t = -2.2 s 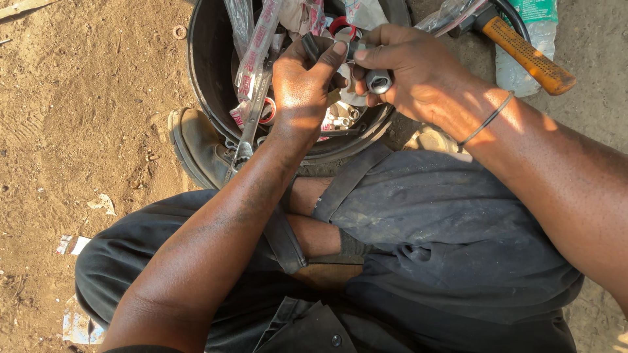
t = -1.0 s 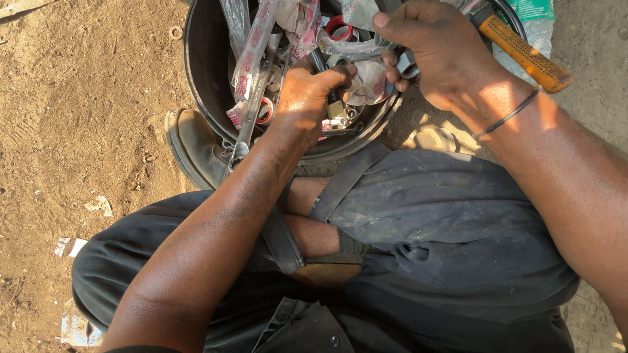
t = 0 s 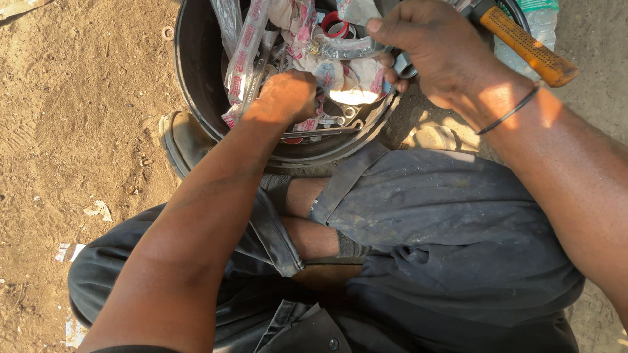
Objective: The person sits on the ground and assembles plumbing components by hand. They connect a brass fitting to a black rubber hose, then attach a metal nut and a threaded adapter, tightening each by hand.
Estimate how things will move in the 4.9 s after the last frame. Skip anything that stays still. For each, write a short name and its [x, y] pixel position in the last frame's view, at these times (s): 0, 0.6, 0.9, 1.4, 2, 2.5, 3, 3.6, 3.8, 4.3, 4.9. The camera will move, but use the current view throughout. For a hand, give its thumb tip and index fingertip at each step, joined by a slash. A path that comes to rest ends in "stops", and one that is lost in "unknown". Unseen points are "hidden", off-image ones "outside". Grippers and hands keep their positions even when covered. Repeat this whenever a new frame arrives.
short black rubber hose: [331, 77] [335, 47] [367, 73] [361, 80] [342, 59] [342, 63] [345, 61] [339, 76] stops
silver hex nut: [405, 67] [391, 82] [388, 67] [382, 68] hidden hidden hidden hidden hidden [336, 85] [328, 85]
grey threaded elbow adapter: hidden [369, 54] [384, 34] [375, 43] [377, 72] [378, 81] [384, 55] [380, 80] [381, 76] [383, 79] [385, 69]
left hand: [309, 105]/[304, 93] [343, 57]/[351, 42] [379, 92]/[369, 56] [385, 89]/[371, 55] [356, 73]/[327, 52] [359, 78]/[337, 61] [347, 75]/[350, 45] [361, 80]/[341, 60] [358, 77]/[350, 46] [344, 69]/[338, 74] [332, 62]/[341, 71]
right hand: [372, 25]/[383, 44] [368, 24]/[361, 55] [390, 2]/[366, 23] [378, 14]/[366, 27] [356, 41]/[353, 47] [353, 57]/[349, 57] [379, 23]/[372, 47] [357, 47]/[362, 70] [352, 47]/[360, 73] [355, 52]/[353, 67] [376, 58]/[365, 60]

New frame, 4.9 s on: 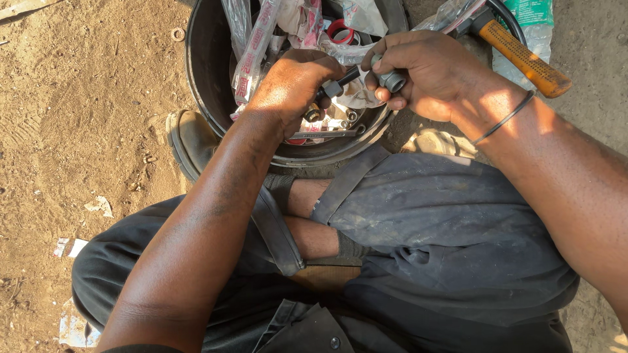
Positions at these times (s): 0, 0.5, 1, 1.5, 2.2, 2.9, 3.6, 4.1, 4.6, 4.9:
short black rubber hose: [341, 82] [343, 82] [344, 86] [346, 92] [338, 97] [337, 71] [350, 76] [347, 74] [343, 71] [335, 65]
silver hex nut: [333, 89] [331, 91] [330, 95] [331, 101] [329, 104] [330, 69] [340, 80] [337, 76] [330, 72] [324, 66]
grey threaded elbow adapter: [389, 76] [388, 80] [390, 83] [391, 89] [390, 97] [387, 87] [393, 86] [386, 86] [400, 81] [388, 70]
left hand: [337, 67]/[346, 76] [337, 76]/[347, 75] [339, 79]/[346, 78] [345, 83]/[347, 89] [345, 92]/[347, 91] [353, 78]/[346, 68] [359, 84]/[349, 68] [358, 79]/[348, 67] [352, 79]/[345, 61] [349, 71]/[347, 55]
right hand: [380, 65]/[369, 67] [373, 67]/[356, 68] [373, 69]/[368, 65] [370, 78]/[366, 78] [367, 89]/[368, 88] [359, 67]/[363, 67] [366, 60]/[365, 78] [364, 48]/[364, 72] [369, 66]/[365, 68] [387, 49]/[372, 62]

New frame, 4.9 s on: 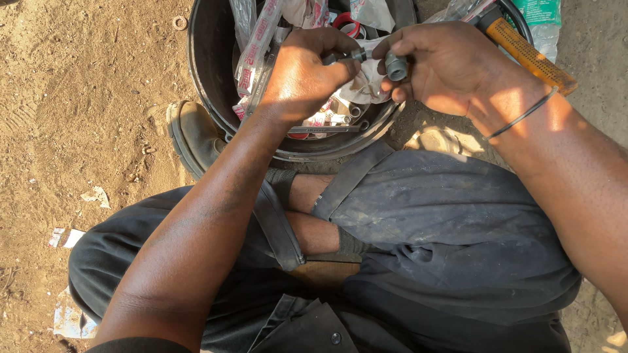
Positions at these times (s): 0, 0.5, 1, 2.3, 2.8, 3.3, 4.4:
short black rubber hose: [341, 59] [339, 85] [326, 75] [326, 85] [330, 84] [335, 91] [358, 103]
silver hex nut: [331, 59] [339, 85] [322, 80] [324, 86] hidden hidden hidden
grey threaded elbow adapter: [395, 66] [374, 68] hidden [336, 105] [336, 105] [336, 105] hidden
small brass fitting: hidden [406, 78] hidden [360, 66] [359, 70] [373, 81] [388, 100]
left hand: [356, 65]/[355, 49] [352, 68]/[361, 67] [333, 66]/[337, 69] [341, 69]/[341, 79] [346, 75]/[347, 75] [355, 87]/[353, 85] [370, 104]/[365, 115]
right hand: [396, 44]/[380, 57] [376, 52]/[380, 68] [339, 105]/[342, 85] [369, 64]/[368, 60] [366, 67]/[365, 66] [383, 83]/[364, 65] [396, 108]/[370, 84]

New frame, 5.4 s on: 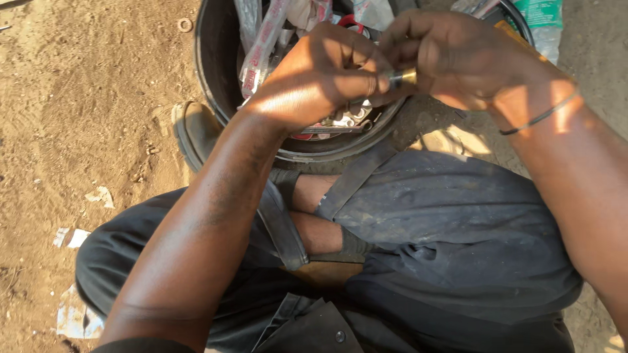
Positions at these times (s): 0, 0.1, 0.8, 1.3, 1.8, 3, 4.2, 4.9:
short black rubber hose: [385, 80] [386, 82] [398, 115] [393, 122] [390, 128] [393, 153] [318, 80] [298, 89]
small brass fitting: [408, 76] [408, 79] [428, 114] [416, 119] [411, 126] [419, 158] [336, 81] hidden
left hand: [384, 89]/[388, 91] [385, 92]/[384, 89] [413, 118]/[409, 108] [410, 124]/[406, 117] [403, 129]/[395, 132] [408, 165]/[412, 153] [332, 90]/[330, 84] [309, 78]/[310, 80]
right hand: [408, 57]/[384, 54] [409, 2]/[380, 25] outside/[371, 63] [427, 10]/[365, 74] [419, 14]/[359, 73] [433, 47]/[376, 101] [357, 50]/[362, 75] [340, 106]/[340, 105]

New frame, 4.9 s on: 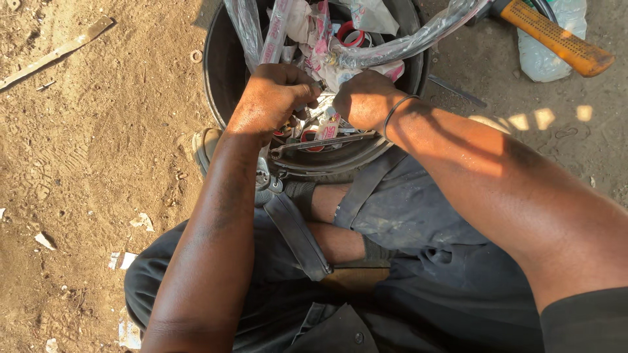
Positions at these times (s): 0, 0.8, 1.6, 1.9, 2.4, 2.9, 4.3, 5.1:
short black rubber hose: [304, 103] [322, 110] [325, 98] [318, 98] [316, 103] [315, 103] [321, 99] [328, 102]
silver hex nut: hidden hidden [319, 102] [328, 93] [335, 92] [334, 94] [338, 93] [341, 92]
left hand: [313, 90]/[315, 91] [322, 107]/[326, 102] [321, 91]/[322, 91] [318, 93]/[326, 90] [327, 89]/[329, 98] [332, 97]/[331, 89] [343, 93]/[333, 85] [332, 89]/[324, 75]
right hand: [351, 110]/[352, 108] [358, 99]/[352, 88] [360, 80]/[356, 82] [360, 75]/[357, 79] [357, 82]/[353, 83] stops

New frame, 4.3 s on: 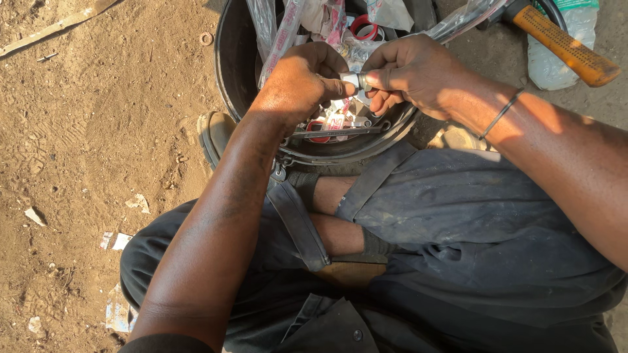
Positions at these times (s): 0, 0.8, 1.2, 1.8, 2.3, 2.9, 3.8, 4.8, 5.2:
left hand: [356, 84]/[345, 76] [343, 80]/[336, 66] [353, 66]/[336, 85] [361, 79]/[349, 75] [359, 73]/[351, 64] [355, 72]/[350, 79] [367, 70]/[355, 69] [371, 76]/[360, 66] [360, 75]/[353, 79]

